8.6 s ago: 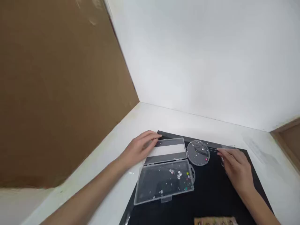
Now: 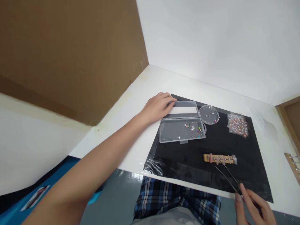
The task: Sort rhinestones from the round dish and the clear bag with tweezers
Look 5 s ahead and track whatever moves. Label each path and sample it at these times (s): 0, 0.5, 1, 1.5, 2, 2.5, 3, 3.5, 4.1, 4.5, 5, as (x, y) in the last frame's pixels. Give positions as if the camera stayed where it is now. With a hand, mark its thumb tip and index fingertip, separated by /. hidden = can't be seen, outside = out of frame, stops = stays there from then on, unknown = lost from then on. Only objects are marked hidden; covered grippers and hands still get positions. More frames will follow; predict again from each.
metal tweezers: hidden hidden (256, 179) (248, 119) (230, 120) (226, 118) (225, 114) (225, 114) (225, 114) (225, 114) (223, 112)
left hand: (173, 103)/(176, 102) (173, 102)/(177, 98) (172, 98)/(174, 93) (167, 92)/(163, 80) (163, 87)/(156, 77) (163, 91)/(153, 75) (161, 86)/(158, 81) (159, 84)/(156, 83) stops

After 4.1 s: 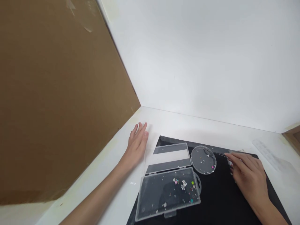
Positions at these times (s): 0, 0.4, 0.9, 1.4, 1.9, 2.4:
metal tweezers: (224, 156) (224, 155) (221, 154) (220, 154) (221, 155) (229, 162)
right hand: (236, 159)/(227, 154) (235, 159)/(226, 154) (233, 160)/(223, 152) (230, 159)/(221, 151) (230, 160)/(222, 150) (232, 165)/(227, 161)

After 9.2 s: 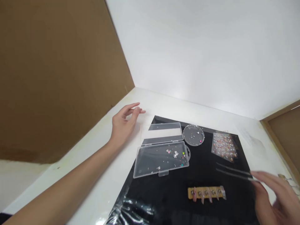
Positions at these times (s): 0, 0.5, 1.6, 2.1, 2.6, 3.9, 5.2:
metal tweezers: hidden (232, 134) (246, 146) (254, 154) stops
clear bag of rhinestones: (224, 146) (224, 146) (224, 146) (224, 146) (228, 146) (211, 160) (205, 169)
left hand: (140, 107)/(140, 104) (142, 109)/(138, 104) (136, 102)/(137, 101) (136, 102)/(137, 101) (142, 106)/(141, 100) (204, 162)/(215, 165) (206, 157)/(203, 154)

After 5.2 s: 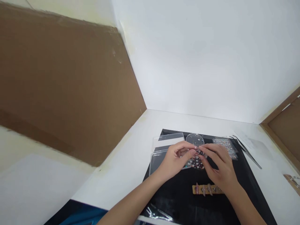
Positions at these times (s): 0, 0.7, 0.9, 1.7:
clear bag of rhinestones: (197, 160) (199, 166) (199, 166) (199, 160)
left hand: (196, 151)/(197, 151) (199, 163)/(197, 148) (199, 163)/(196, 155) (197, 161)/(199, 160)
right hand: (203, 153)/(198, 148) (205, 158)/(201, 155) (205, 159)/(199, 159) (204, 160)/(200, 162)

